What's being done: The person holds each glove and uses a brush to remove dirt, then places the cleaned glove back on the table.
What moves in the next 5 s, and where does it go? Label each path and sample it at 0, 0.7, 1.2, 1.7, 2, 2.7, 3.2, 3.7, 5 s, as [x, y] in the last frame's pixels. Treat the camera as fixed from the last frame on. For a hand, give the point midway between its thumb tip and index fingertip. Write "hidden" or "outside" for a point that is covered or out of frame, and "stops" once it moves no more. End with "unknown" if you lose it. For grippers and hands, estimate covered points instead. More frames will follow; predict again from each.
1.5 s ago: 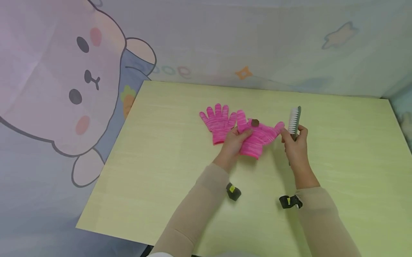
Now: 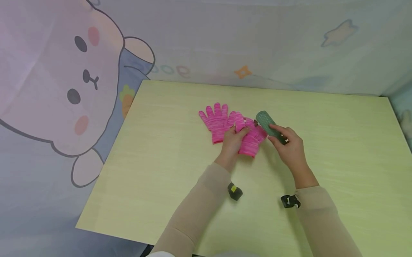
brown dirt piece: [256, 123] [244, 102] [235, 100] stops

